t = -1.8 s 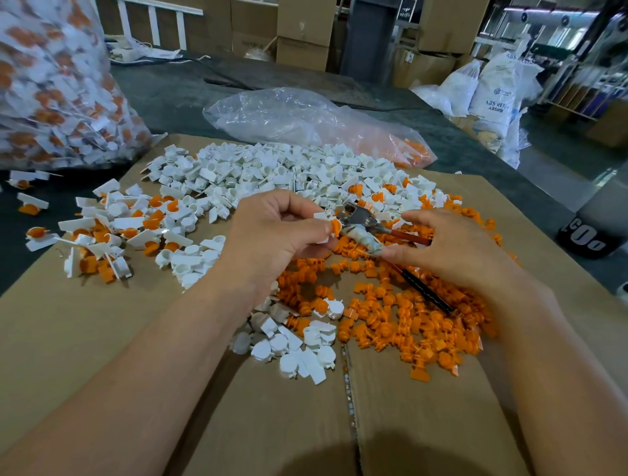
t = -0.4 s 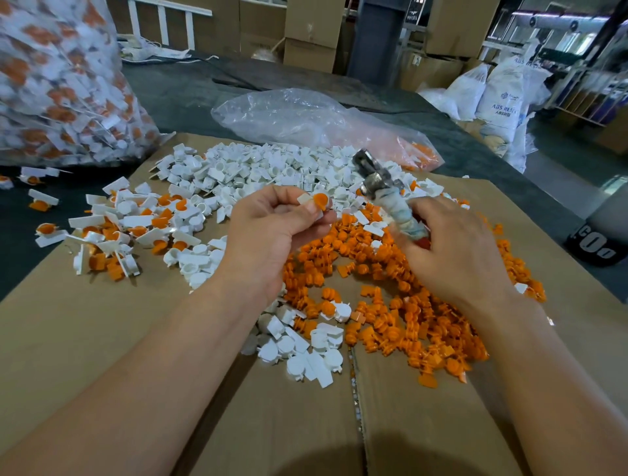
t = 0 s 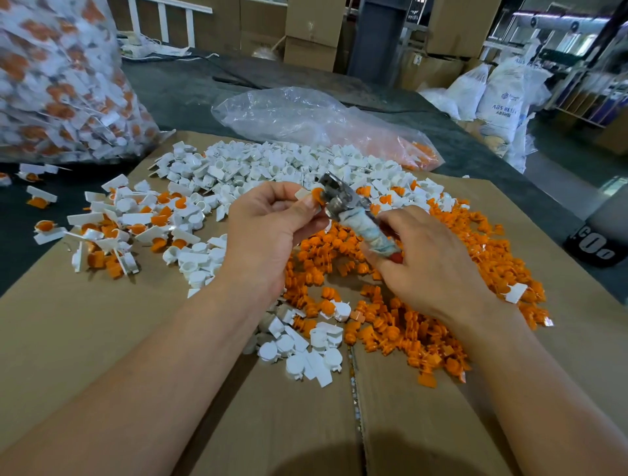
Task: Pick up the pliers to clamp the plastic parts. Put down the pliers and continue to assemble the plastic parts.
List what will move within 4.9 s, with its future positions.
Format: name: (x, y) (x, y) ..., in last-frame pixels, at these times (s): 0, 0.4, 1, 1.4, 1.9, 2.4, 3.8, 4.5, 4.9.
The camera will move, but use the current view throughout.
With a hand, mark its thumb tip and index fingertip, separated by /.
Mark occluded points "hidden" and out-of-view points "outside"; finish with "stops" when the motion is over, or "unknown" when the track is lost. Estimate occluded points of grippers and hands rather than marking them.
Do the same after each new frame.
red-handled pliers with cloth wrap: (373, 230) (366, 235) (369, 239) (364, 239) (396, 226) (401, 236) (468, 260) stops
white and orange plastic assembly: (312, 195) (311, 199) (309, 205) (308, 204) (253, 173) hidden hidden hidden hidden
white plastic part: hidden hidden hidden hidden hidden hidden (300, 229) (326, 221) (334, 223)
left hand: (318, 200)/(312, 197) (317, 202)/(315, 203) (313, 210)/(314, 211) (311, 210)/(313, 211) (254, 175)/(265, 184) (140, 180)/(173, 169) (299, 214)/(302, 196) (333, 218)/(336, 204) (335, 205)/(346, 209)
right hand: (358, 245)/(369, 215) (350, 250)/(364, 239) (354, 258)/(363, 251) (355, 256)/(361, 249) (373, 237)/(394, 215) (371, 253)/(401, 224) (330, 265)/(325, 251) (341, 250)/(336, 237) (360, 224)/(350, 209)

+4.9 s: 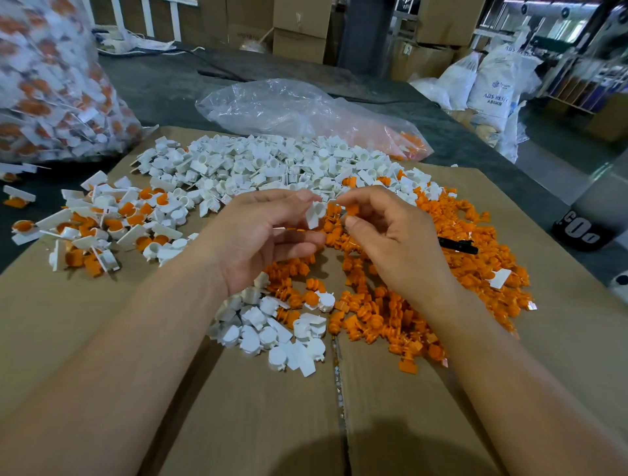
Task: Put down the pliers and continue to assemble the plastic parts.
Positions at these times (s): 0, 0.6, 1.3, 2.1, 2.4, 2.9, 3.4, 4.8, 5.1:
white plastic part: (315, 214) (322, 226) (327, 215) (319, 222) (316, 217) (318, 229) (319, 227) (322, 222) (321, 217)
orange plastic cap: (351, 211) (343, 214) (337, 216) (330, 227) (330, 222) (331, 238) (331, 237) (335, 226) (334, 225)
left hand: (315, 195)/(327, 199) (328, 208)/(332, 219) (334, 229)/(337, 220) (329, 237)/(344, 223) (325, 232)/(332, 221) (326, 241)/(322, 236) (329, 239)/(323, 234) (335, 228)/(325, 220) (333, 227)/(325, 219)
right hand: (342, 214)/(331, 199) (337, 215)/(334, 188) (336, 217)/(336, 215) (320, 233)/(325, 226) (321, 230)/(320, 194) (321, 246)/(321, 220) (321, 241)/(323, 219) (327, 232)/(326, 203) (326, 235)/(327, 193)

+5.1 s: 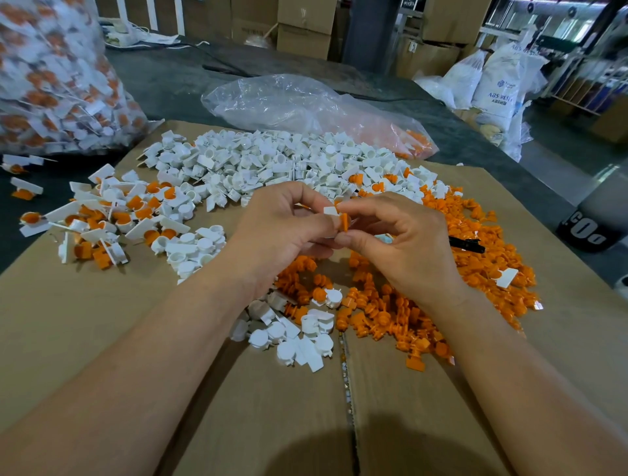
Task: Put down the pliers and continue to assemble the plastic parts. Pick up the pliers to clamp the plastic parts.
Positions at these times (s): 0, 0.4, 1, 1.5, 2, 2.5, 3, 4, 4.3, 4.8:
red-handled pliers with cloth wrap: (454, 242) (454, 242) (454, 242) (454, 242) (391, 233) (393, 229) (402, 177) (358, 208) (357, 209) (351, 215)
white plastic part: (331, 213) (333, 213) (333, 215) (332, 214) (313, 205) (309, 202) (298, 188) (291, 175) (290, 179) (286, 186)
orange plastic cap: (343, 222) (345, 222) (346, 224) (346, 223) (326, 209) (321, 205) (311, 187) (303, 173) (302, 176) (297, 185)
left hand: (342, 224)/(335, 216) (344, 224)/(337, 216) (344, 225)/(336, 218) (344, 226)/(337, 220) (324, 213)/(319, 206) (317, 209)/(319, 209) (310, 192)/(311, 192) (299, 178)/(304, 179) (302, 182)/(304, 187) (295, 193)/(301, 190)
right hand: (335, 231)/(337, 189) (335, 230)/(335, 194) (335, 233)/(333, 201) (337, 227)/(337, 191) (388, 252)/(405, 211) (397, 257)/(403, 208) (397, 197)/(407, 175) (346, 226)/(357, 188) (346, 231)/(347, 203) (345, 237)/(348, 224)

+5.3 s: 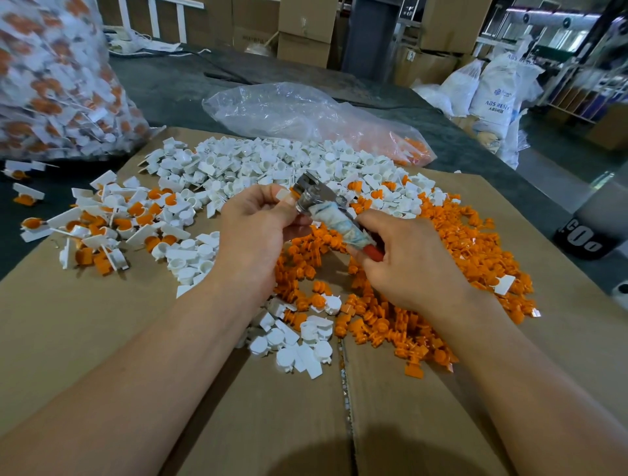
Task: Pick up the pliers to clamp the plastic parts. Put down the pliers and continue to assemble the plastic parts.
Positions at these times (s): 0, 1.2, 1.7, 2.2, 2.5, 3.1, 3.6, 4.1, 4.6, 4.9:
red-handled pliers with cloth wrap: (346, 224) (389, 228) (386, 233) (455, 250) stops
white plastic part: hidden hidden hidden hidden hidden (318, 239) (339, 220) (337, 219) (341, 226) (343, 223)
left hand: (294, 203)/(297, 201) (162, 160)/(192, 161) (281, 217)/(289, 204) (279, 222)/(286, 226) (288, 227)/(293, 226) (320, 227)/(325, 219) (354, 241)/(350, 213) (350, 237)/(347, 212) (349, 241)/(356, 213) (347, 238)/(356, 212)
right hand: (343, 246)/(348, 235) (367, 247)/(397, 212) (361, 253)/(392, 210) (348, 225)/(350, 215) (315, 262)/(300, 245) (347, 218)/(342, 213) (346, 215)/(346, 210) (344, 220)/(348, 222) (345, 227)/(354, 242) (349, 226)/(355, 241)

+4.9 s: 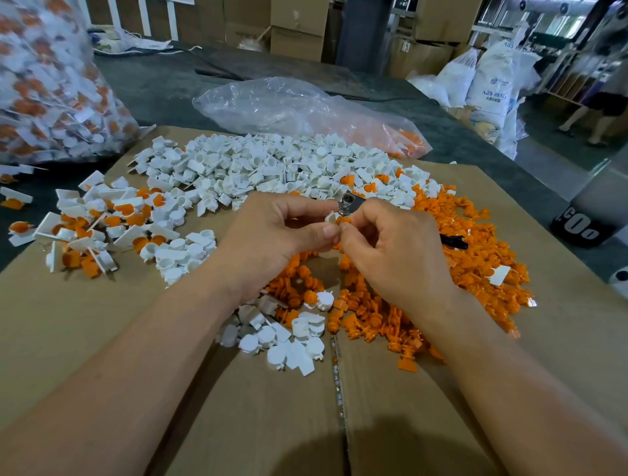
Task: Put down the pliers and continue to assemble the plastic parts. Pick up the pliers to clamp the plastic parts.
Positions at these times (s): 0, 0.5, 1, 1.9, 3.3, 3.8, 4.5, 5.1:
red-handled pliers with cloth wrap: (402, 224) (402, 224) (402, 224) (402, 224) (402, 224) (402, 224) (383, 236) (376, 201)
white plastic part: (333, 218) (317, 208) (319, 214) (316, 216) (320, 213) (318, 215) (309, 220) (288, 199)
orange plastic cap: (343, 221) (331, 216) (332, 219) (329, 224) (332, 226) (332, 226) (320, 218) (302, 201)
left hand: (337, 232)/(345, 206) (322, 216)/(343, 211) (324, 221)/(335, 213) (324, 231)/(322, 219) (329, 228)/(314, 203) (326, 229)/(314, 203) (314, 222)/(308, 199) (300, 208)/(299, 192)
right hand: (339, 221)/(346, 235) (322, 222)/(325, 201) (329, 224)/(330, 201) (321, 232)/(324, 203) (321, 232)/(324, 196) (321, 234)/(323, 192) (372, 270)/(390, 211) (383, 226)/(381, 194)

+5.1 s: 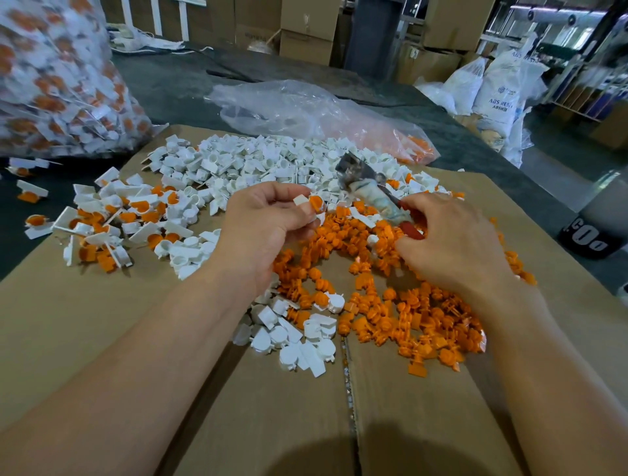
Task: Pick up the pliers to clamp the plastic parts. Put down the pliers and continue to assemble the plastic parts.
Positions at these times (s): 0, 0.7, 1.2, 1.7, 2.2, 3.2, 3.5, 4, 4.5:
red-handled pliers with cloth wrap: (389, 206) (360, 221) (357, 226) (352, 227) (352, 225) (388, 229) (387, 229) (395, 229) (395, 229)
white plastic part: (302, 201) (291, 188) (292, 193) (290, 196) (288, 195) hidden hidden hidden hidden
orange plastic cap: (316, 203) (303, 186) (303, 193) (300, 196) (298, 189) hidden hidden hidden hidden
left hand: (314, 210)/(313, 194) (305, 193)/(302, 181) (304, 199)/(301, 188) (298, 206)/(298, 191) (301, 200)/(299, 192) (185, 162)/(192, 153) (276, 196)/(282, 185) (269, 222)/(281, 216) (302, 212)/(311, 203)
right hand: (395, 231)/(393, 199) (354, 237)/(362, 205) (354, 246)/(364, 236) (355, 251)/(354, 237) (348, 248)/(358, 233) (360, 250)/(396, 215) (359, 251)/(394, 218) (324, 242)/(318, 228) (320, 251)/(319, 238)

